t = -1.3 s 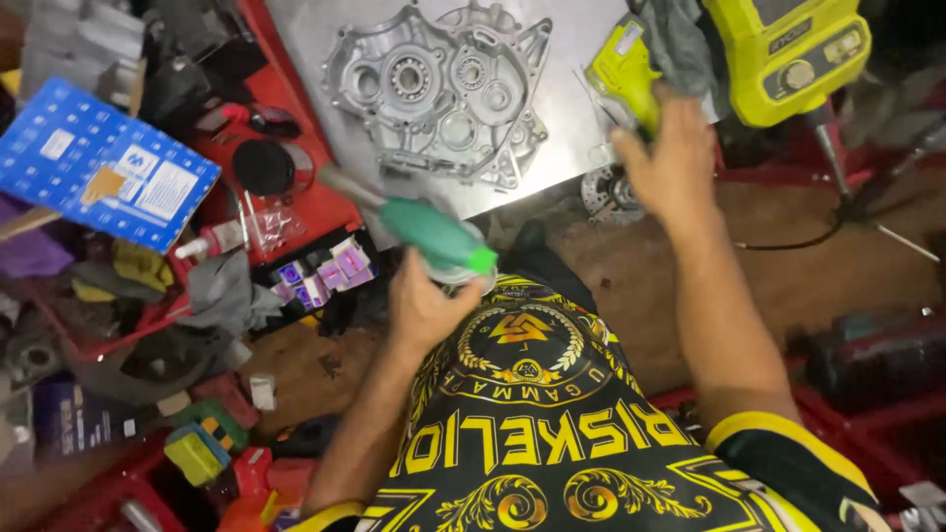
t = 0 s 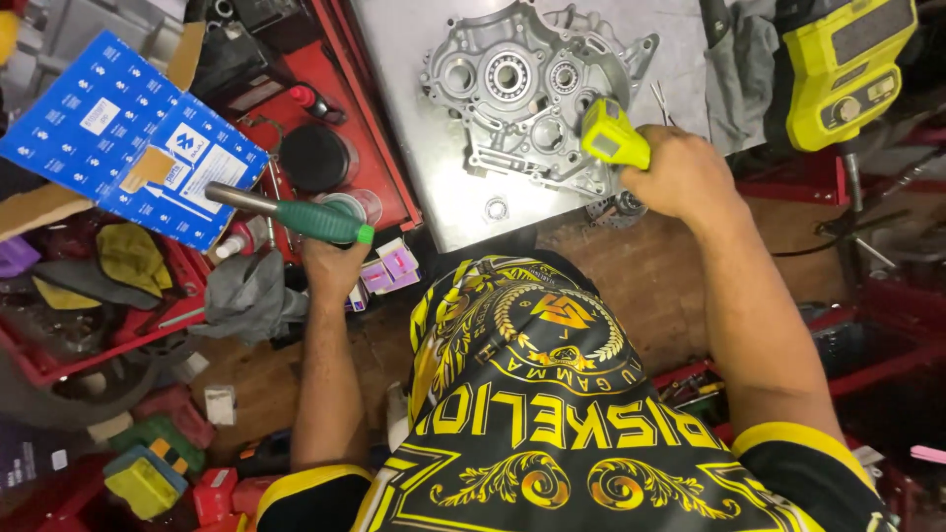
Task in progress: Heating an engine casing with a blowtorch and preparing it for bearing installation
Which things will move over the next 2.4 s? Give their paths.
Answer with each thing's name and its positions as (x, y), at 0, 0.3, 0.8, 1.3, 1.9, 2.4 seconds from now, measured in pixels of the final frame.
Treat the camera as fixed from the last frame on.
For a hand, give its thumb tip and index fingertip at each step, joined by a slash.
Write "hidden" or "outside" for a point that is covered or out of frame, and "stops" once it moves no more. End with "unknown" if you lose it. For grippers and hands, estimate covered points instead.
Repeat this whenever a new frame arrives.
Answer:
yellow-green infrared thermometer: (615, 137) (606, 130) stops
left hand: (372, 232)/(353, 226) (367, 226)/(339, 216) (362, 226)/(333, 210) (364, 227)/(336, 212) (365, 226)/(336, 212) (366, 233)/(319, 194)
right hand: (626, 174)/(641, 142) (618, 163)/(644, 142) stops

